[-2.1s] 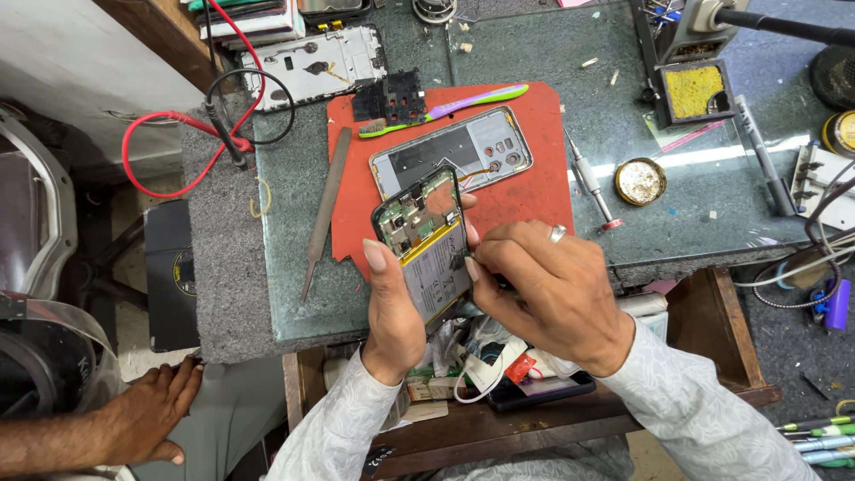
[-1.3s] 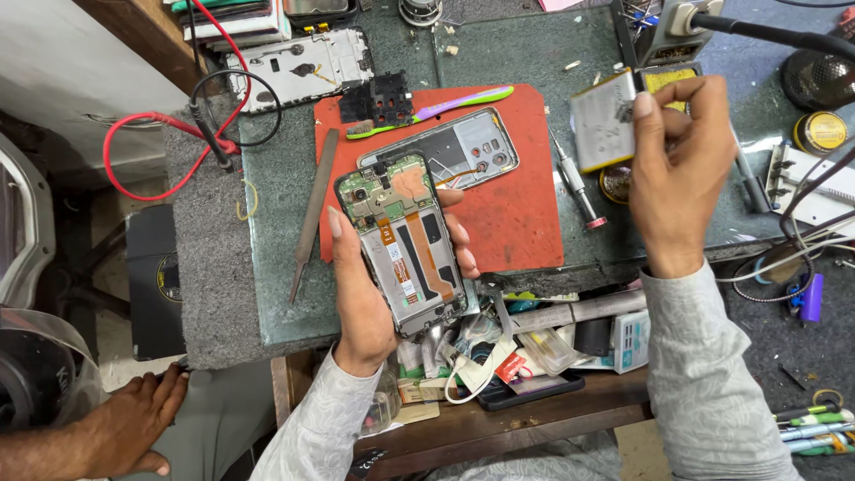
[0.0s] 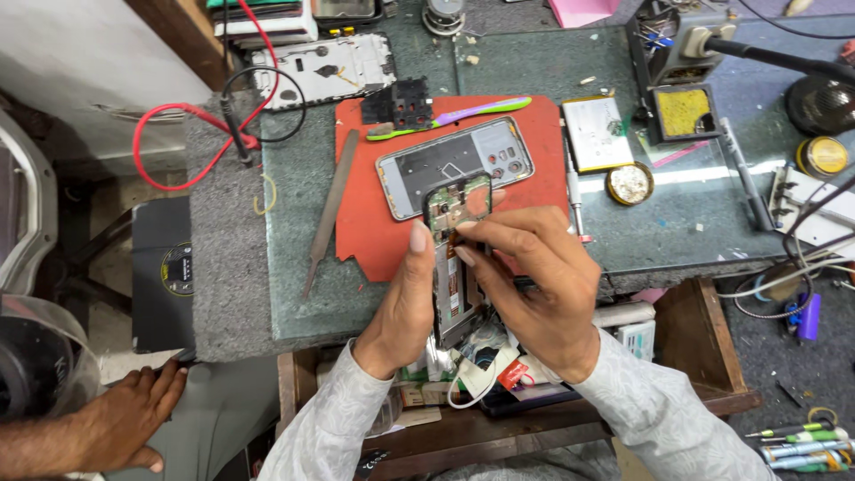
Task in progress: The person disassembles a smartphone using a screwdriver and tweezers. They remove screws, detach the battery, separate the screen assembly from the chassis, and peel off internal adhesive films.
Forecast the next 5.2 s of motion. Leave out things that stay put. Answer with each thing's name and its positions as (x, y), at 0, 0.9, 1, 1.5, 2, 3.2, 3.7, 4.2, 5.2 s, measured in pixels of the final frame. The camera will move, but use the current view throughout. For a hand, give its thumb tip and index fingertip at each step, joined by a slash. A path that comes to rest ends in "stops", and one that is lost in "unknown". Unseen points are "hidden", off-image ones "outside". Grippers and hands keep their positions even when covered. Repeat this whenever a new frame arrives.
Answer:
smartphone chassis: (458, 257) (432, 240) (431, 238) (441, 241) (481, 241) (503, 227) (500, 223) (505, 242) (494, 280)
phone screen with green backing: hidden hidden hidden hidden (475, 244) (500, 229) (498, 225) (496, 246) (483, 283)
left hand: (415, 234)/(473, 202) (364, 200)/(467, 179) (362, 197)/(467, 176) (373, 213)/(415, 151) (448, 238)/(426, 139) (441, 225)/(440, 161) (436, 214)/(429, 152) (473, 254)/(431, 152) (490, 313)/(451, 161)
right hand: (465, 251)/(472, 225) (503, 406)/(502, 366) (541, 418)/(565, 289) (454, 354)/(467, 303) (513, 331)/(523, 284) (561, 287)/(575, 256) (584, 287)/(547, 255) (533, 337)/(541, 296) (526, 380)/(522, 337)

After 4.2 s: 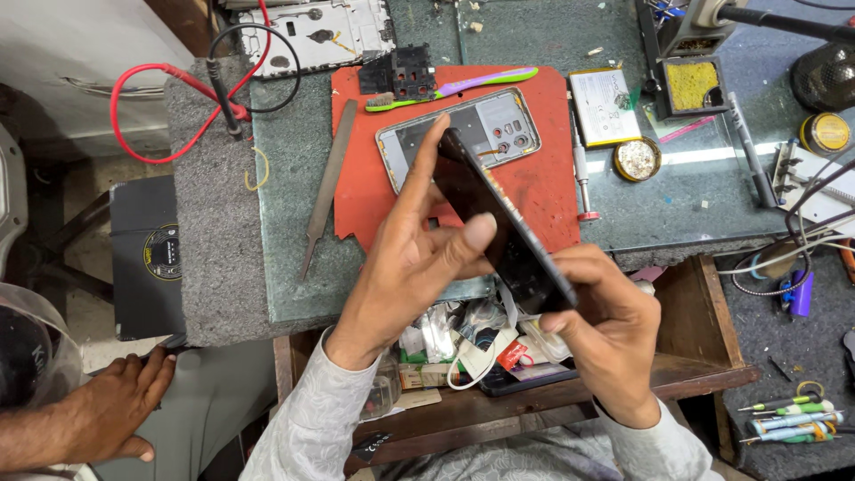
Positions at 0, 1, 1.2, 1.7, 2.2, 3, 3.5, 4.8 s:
smartphone chassis: (510, 219) (499, 258) (496, 255) (541, 275) (592, 247) (628, 267) (643, 277) (604, 304)
phone screen with green backing: (501, 223) (487, 262) (484, 259) (522, 272) (489, 256) (408, 195) (420, 194) hidden
left hand: (481, 230)/(433, 125) (500, 290)/(455, 134) (500, 285)/(449, 126) (512, 340)/(532, 188) (514, 321)/(482, 167) (453, 216)/(437, 149) (459, 218)/(460, 155) unknown
right hand: (537, 316)/(545, 275) (530, 360)/(524, 316) (525, 354)/(521, 304) (531, 320)/(554, 173) (574, 296)/(626, 159) (609, 323)/(710, 229) (633, 323)/(722, 221) (679, 291)/(584, 260)

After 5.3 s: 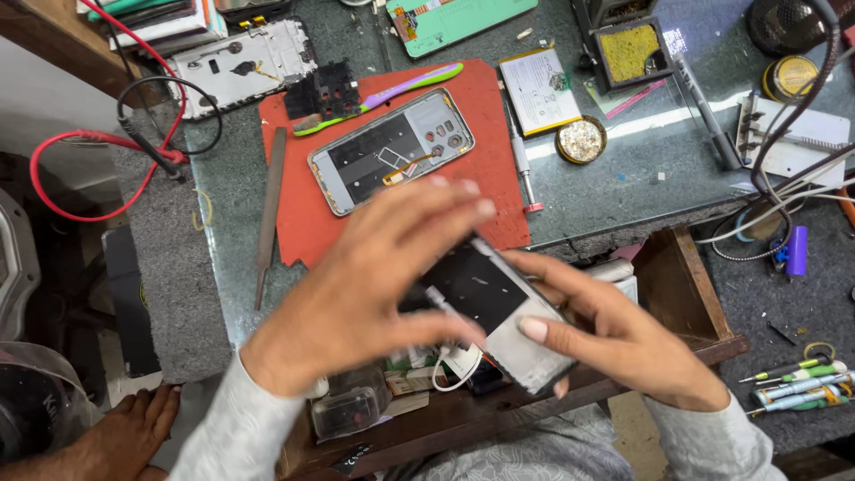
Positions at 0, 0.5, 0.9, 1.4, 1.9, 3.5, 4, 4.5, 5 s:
smartphone chassis: (494, 305) (461, 242) (433, 233) (418, 225) (418, 224) (438, 216) (426, 221) (437, 220) (455, 230)
metal tweezers: hidden hidden hidden hidden hidden hidden (522, 155) (543, 231) (459, 273)
left hand: (474, 326)/(480, 204) (446, 300)/(421, 202) (428, 283)/(391, 203) (413, 274)/(381, 201) (412, 286)/(376, 201) (423, 248)/(378, 189) (438, 241)/(414, 208) (427, 291)/(369, 227) (442, 308)/(360, 229)
right hand: (536, 330)/(506, 260) (516, 197)/(506, 166) (558, 239)/(568, 241) (556, 362)/(577, 356) (800, 341)/(796, 346) unknown

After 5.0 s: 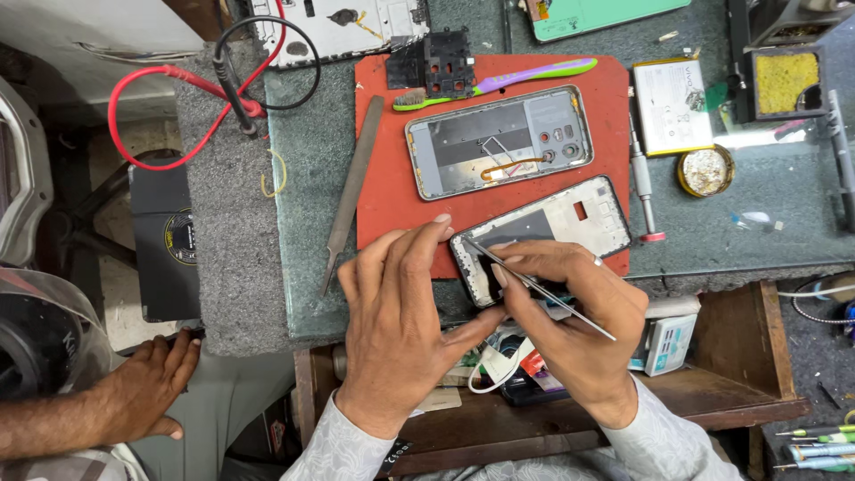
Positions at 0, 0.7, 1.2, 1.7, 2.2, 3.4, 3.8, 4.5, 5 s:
smartphone chassis: (540, 240) (539, 240) (539, 238) (534, 240) (538, 238) (522, 274) stops
metal tweezers: (541, 290) (528, 291) (532, 287) (616, 259) (548, 281) (557, 242) (667, 238) (590, 240) (575, 241)
left hand: (503, 317)/(440, 222) (499, 318)/(434, 217) (499, 313)/(438, 226) (505, 309)/(438, 226) (503, 308)/(438, 227) (474, 322)/(427, 219) (476, 323)/(430, 224) (476, 318)/(422, 222) (471, 318)/(413, 228)
right hand: (504, 277)/(513, 257) (490, 275)/(498, 258) (497, 268)/(506, 254) (573, 227)/(589, 226) (523, 259)/(535, 252) (512, 239)/(527, 223) (598, 246)/(608, 231) (536, 238)/(536, 223) (522, 241)/(529, 225)

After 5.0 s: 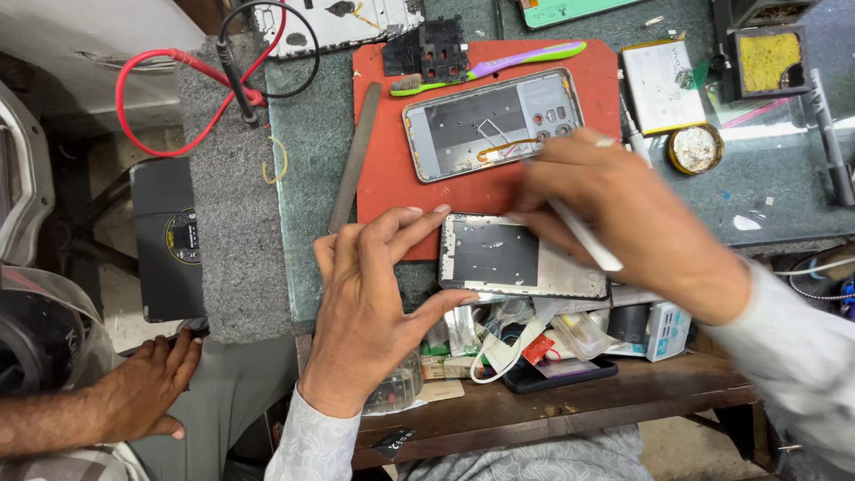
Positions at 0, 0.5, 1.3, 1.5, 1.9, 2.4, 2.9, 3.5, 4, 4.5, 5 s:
smartphone chassis: (522, 257) (524, 257) (523, 257) (524, 256) (526, 254) (543, 205) (529, 239) (520, 229) stops
metal tweezers: (572, 222) (604, 224) (546, 205) (678, 225) (657, 245) (664, 221) (681, 268) (671, 262) (679, 286) (651, 293) (647, 286)
left hand: (471, 303)/(413, 213) (474, 304)/(412, 220) (473, 302)/(414, 221) (471, 304)/(413, 219) (475, 304)/(423, 211) (392, 242)/(386, 207) (419, 232)/(427, 206) (488, 291)/(450, 194) (540, 283)/(497, 184) (548, 269)/(508, 183) (550, 272)/(507, 184)
right hand: (519, 224)/(526, 207) (536, 224)/(544, 211) (519, 224)/(530, 211) (598, 224)/(612, 210) (615, 282)/(633, 242) (622, 195)/(619, 171) (636, 230)/(626, 222) (624, 233)/(631, 195) (641, 246)/(643, 226) (614, 264)/(626, 245) (615, 254)/(628, 240)

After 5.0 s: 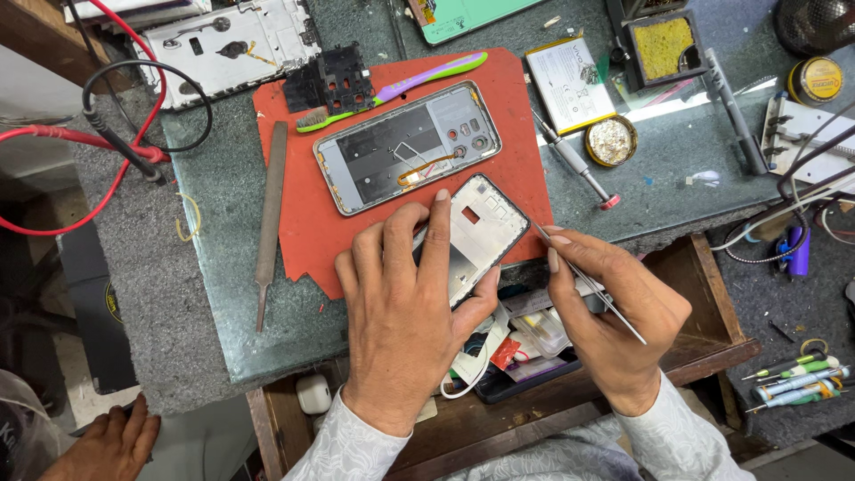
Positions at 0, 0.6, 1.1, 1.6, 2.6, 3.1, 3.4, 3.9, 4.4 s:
metal tweezers: (588, 281) (581, 278) (604, 279) (586, 220) (567, 195) (571, 202) (552, 171) (552, 165) (553, 164)
left hand: (497, 280)/(438, 200) (497, 281)/(442, 200) (493, 280)/(440, 198) (494, 289)/(448, 202) (494, 283)/(451, 199) (494, 288)/(454, 198) stops
right hand: (554, 253)/(563, 238) (550, 248)/(554, 233) (565, 244)/(568, 224) (531, 227)/(549, 210) (517, 204)/(541, 194) (522, 210)/(546, 204) (512, 192)/(537, 186) (512, 184)/(537, 184) (506, 183)/(531, 182)

